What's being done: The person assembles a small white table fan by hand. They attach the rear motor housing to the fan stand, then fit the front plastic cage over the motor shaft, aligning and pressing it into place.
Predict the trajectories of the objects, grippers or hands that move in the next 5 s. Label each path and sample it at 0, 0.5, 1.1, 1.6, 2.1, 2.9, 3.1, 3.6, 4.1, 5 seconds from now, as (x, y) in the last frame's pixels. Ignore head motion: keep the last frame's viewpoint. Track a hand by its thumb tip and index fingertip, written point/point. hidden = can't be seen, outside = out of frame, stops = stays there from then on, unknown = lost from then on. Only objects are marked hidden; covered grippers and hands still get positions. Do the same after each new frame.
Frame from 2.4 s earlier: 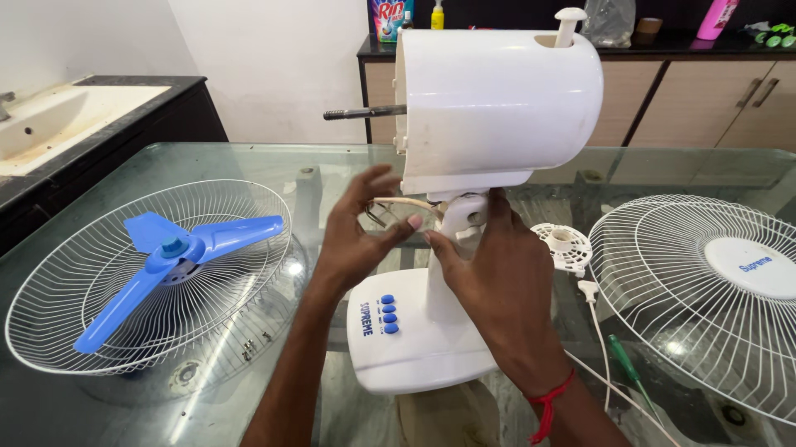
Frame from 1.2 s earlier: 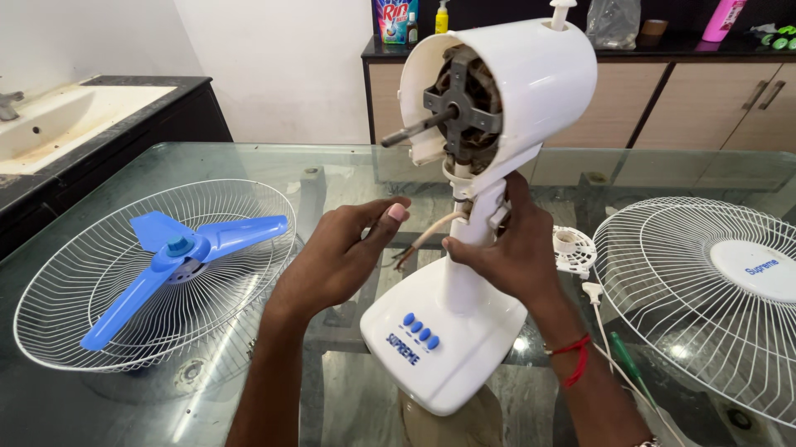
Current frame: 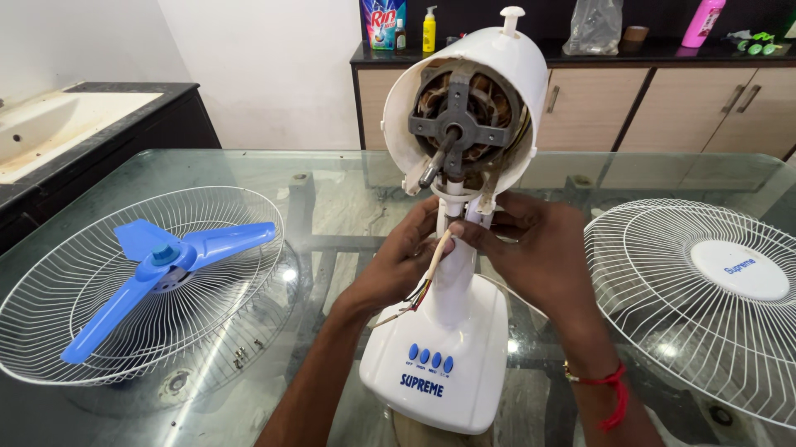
white table fan body with motor: (458, 214) (444, 214) (436, 211) stops
round white slotted motor cover: (549, 256) (549, 256) (549, 256) (549, 256) (549, 256) (549, 256) (549, 256) (549, 256) (549, 256) (529, 276)
left hand: (453, 243)/(454, 197) (438, 247)/(434, 203) (444, 238)/(425, 193) (437, 243)/(428, 206) (410, 250)/(408, 249) (368, 244)/(355, 226) (372, 244)/(354, 233) (375, 248)/(360, 233) (389, 273)/(390, 253) (404, 275)/(404, 260)
right hand: (461, 228)/(471, 206) (453, 227)/(456, 215) (450, 219)/(455, 209) (450, 224)/(455, 210) (460, 263)/(456, 244) (484, 275)/(478, 259) (522, 257)/(534, 244) (552, 258)/(561, 240) (535, 266)/(540, 224) (538, 250)/(547, 240)

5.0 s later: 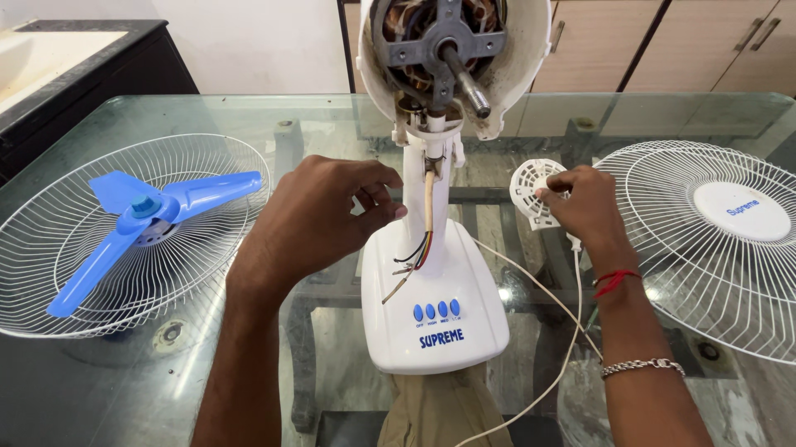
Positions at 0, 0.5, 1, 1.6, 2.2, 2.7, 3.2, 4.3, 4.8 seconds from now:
round white slotted motor cover: (541, 191) (573, 145) (683, 60) hidden (624, 25) (512, 75) (480, 28) outside outside
left hand: (400, 211)/(399, 195) (399, 201)/(398, 187) (365, 136)/(356, 131) (363, 112)/(343, 90) (434, 162)/(403, 105) (419, 174)/(396, 89) (392, 147)/(369, 67) (413, 132)/(353, 26) (406, 133)/(348, 28)
right hand: (537, 192)/(546, 181) (569, 156)/(585, 146) (636, 111)/(664, 112) (673, 89)/(709, 86) (559, 140)/(616, 129) (469, 181)/(527, 145) (552, 122)/(584, 58) (511, 127)/(539, 67) (500, 136)/(523, 73)

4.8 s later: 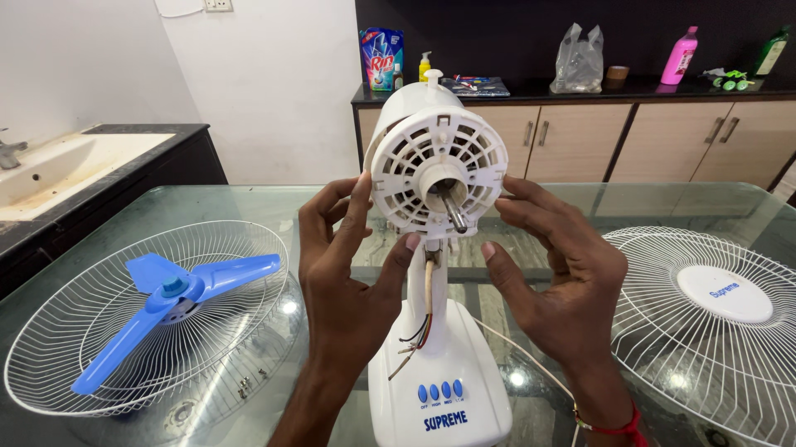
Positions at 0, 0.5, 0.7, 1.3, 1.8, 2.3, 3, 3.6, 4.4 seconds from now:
round white slotted motor cover: (439, 178) (437, 180) (440, 179) (437, 178) (446, 177) (457, 183) (461, 185) (457, 184) (444, 181)
left hand: (413, 244)/(369, 174) (402, 234)/(370, 176) (404, 232)/(370, 178) (399, 230)/(361, 173) (410, 234)/(374, 173) (417, 240)/(381, 178) (418, 241)/(385, 188) (417, 239)/(380, 184) (413, 233)/(372, 186)
right hand: (488, 248)/(502, 203) (484, 250)/(500, 204) (487, 247)/(503, 197) (485, 244)/(500, 199) (502, 238)/(520, 195) (480, 251)/(536, 173) (452, 258)/(528, 162) (446, 264)/(524, 162) (449, 265)/(512, 173)

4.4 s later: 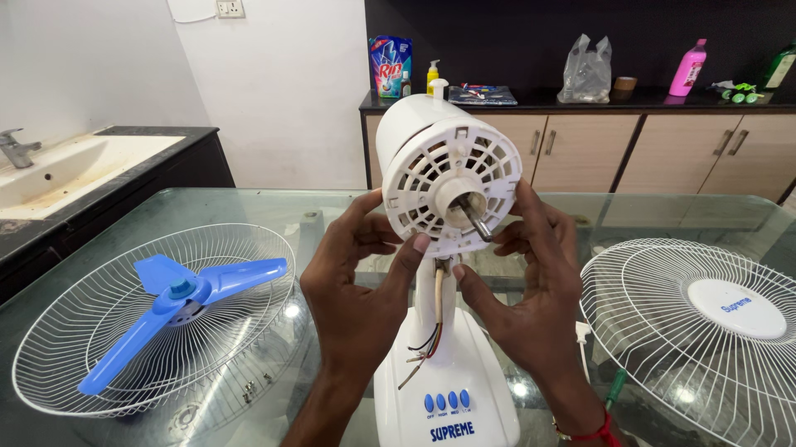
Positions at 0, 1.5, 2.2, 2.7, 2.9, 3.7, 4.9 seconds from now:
round white slotted motor cover: (454, 189) (468, 203) (467, 202) (469, 198) (461, 196) (458, 199) (445, 188)
left hand: (423, 240)/(383, 193) (430, 252)/(396, 213) (430, 250)/(397, 217) (430, 245)/(391, 209) (421, 242)/(377, 191) (406, 226)/(384, 189) (396, 222)/(372, 180)
right hand: (457, 272)/(522, 183) (492, 272)/(544, 189) (449, 274)/(536, 181) (460, 269)/(536, 183) (472, 263)/(528, 187) (515, 217)/(520, 188) (512, 192)/(514, 169)

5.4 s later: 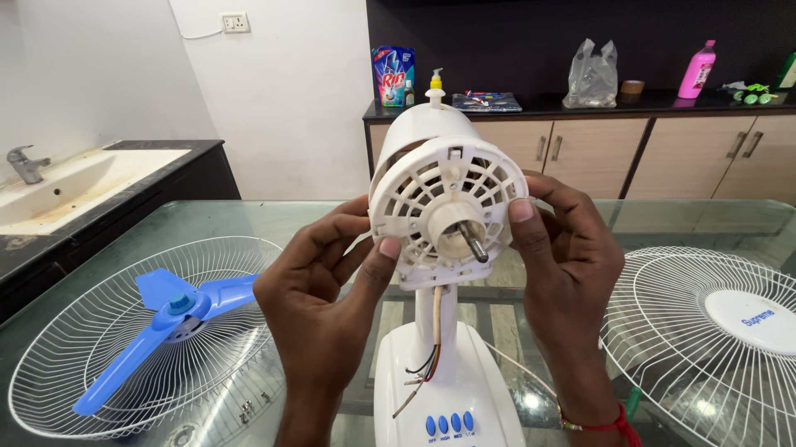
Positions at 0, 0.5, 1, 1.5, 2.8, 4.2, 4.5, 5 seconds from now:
left hand: (390, 244)/(372, 217) (392, 248)/(374, 229) (406, 247)/(382, 206) (401, 243)/(388, 211) (394, 233)/(379, 199) (384, 231)/(367, 193) stops
right hand: (522, 207)/(523, 184) (527, 218)/(524, 201) (525, 209)/(520, 191) (535, 208)/(522, 197) (528, 203)/(523, 194) (513, 225)/(530, 198) (513, 226)/(528, 207) (521, 219)/(533, 203)

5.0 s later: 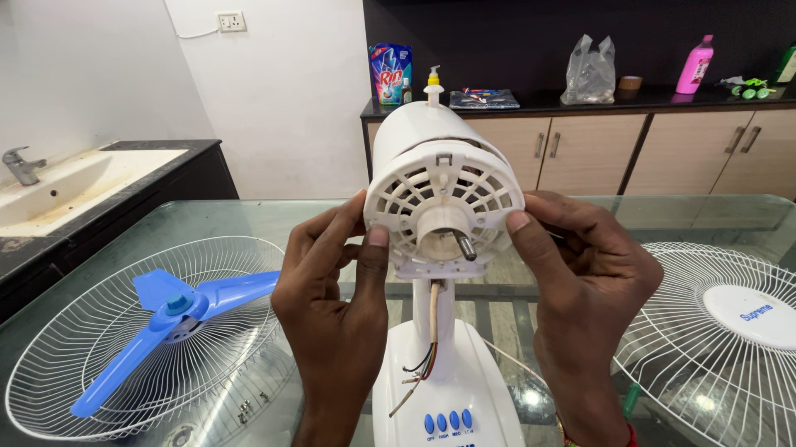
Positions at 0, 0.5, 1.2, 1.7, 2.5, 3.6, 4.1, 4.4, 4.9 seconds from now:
left hand: (383, 233)/(367, 194) (387, 232)/(365, 189) (391, 233)/(373, 196) (391, 235)/(371, 195) (392, 233)/(372, 192) (394, 229)/(380, 199) (399, 227)/(371, 184) (414, 230)/(370, 169) (381, 224)/(369, 181)
right hand: (520, 219)/(532, 203) (520, 219)/(533, 193) (524, 215)/(537, 181) (524, 215)/(536, 184) (518, 213)/(529, 190) (513, 212)/(516, 185) stops

